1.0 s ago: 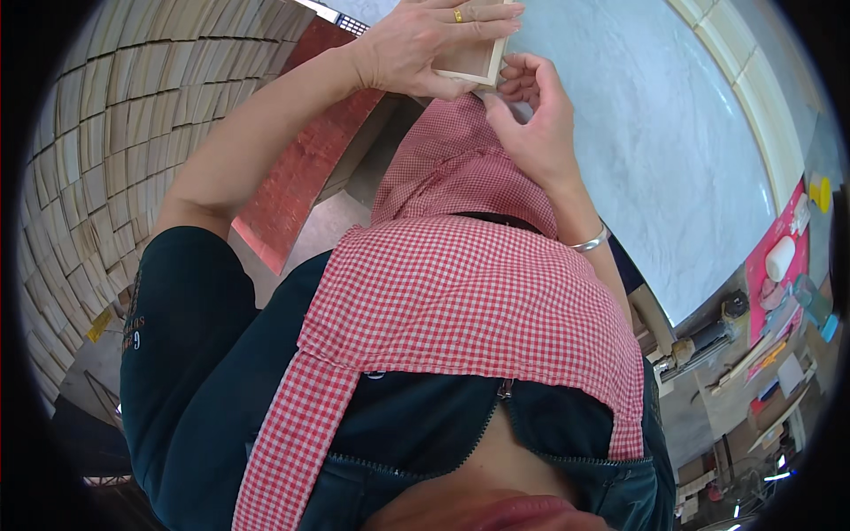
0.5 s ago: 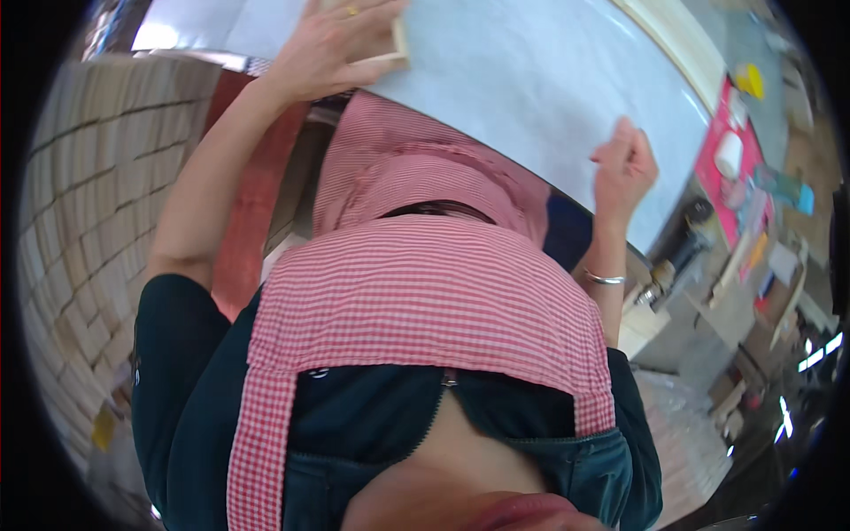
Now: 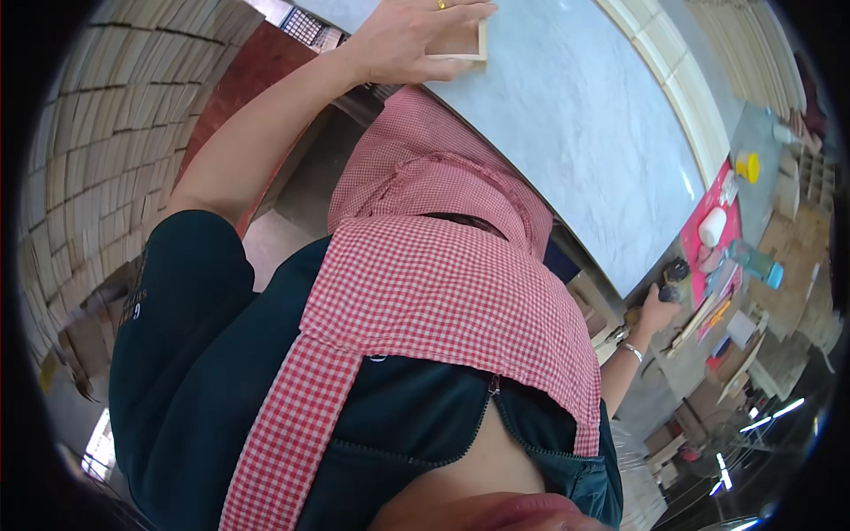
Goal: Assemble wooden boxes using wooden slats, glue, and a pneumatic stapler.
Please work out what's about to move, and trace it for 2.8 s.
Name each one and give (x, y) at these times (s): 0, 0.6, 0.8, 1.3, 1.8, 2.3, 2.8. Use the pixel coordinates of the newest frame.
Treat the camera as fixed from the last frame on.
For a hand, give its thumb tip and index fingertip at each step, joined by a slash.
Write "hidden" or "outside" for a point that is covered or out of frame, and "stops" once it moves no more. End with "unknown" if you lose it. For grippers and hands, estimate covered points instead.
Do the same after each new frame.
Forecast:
light wooden box: (458, 32) (437, 17) (438, 20) (445, 23) (446, 26) (464, 11) outside
olive-gold pneumatic stapler: (671, 281) (686, 187) (610, 86) (502, 27) (530, 28) (690, 175) (669, 297)
left hand: (466, 64)/(490, 9) (455, 51)/outside (458, 56)/outside (462, 58)/outside (463, 59)/outside (481, 47)/outside (491, 72)/(507, 6)
right hand: (658, 286)/(669, 299) (680, 216)/(693, 210) (629, 150)/(653, 131) (567, 89)/(599, 80) (571, 102)/(599, 107) (682, 193)/(692, 197) (653, 308)/(670, 306)

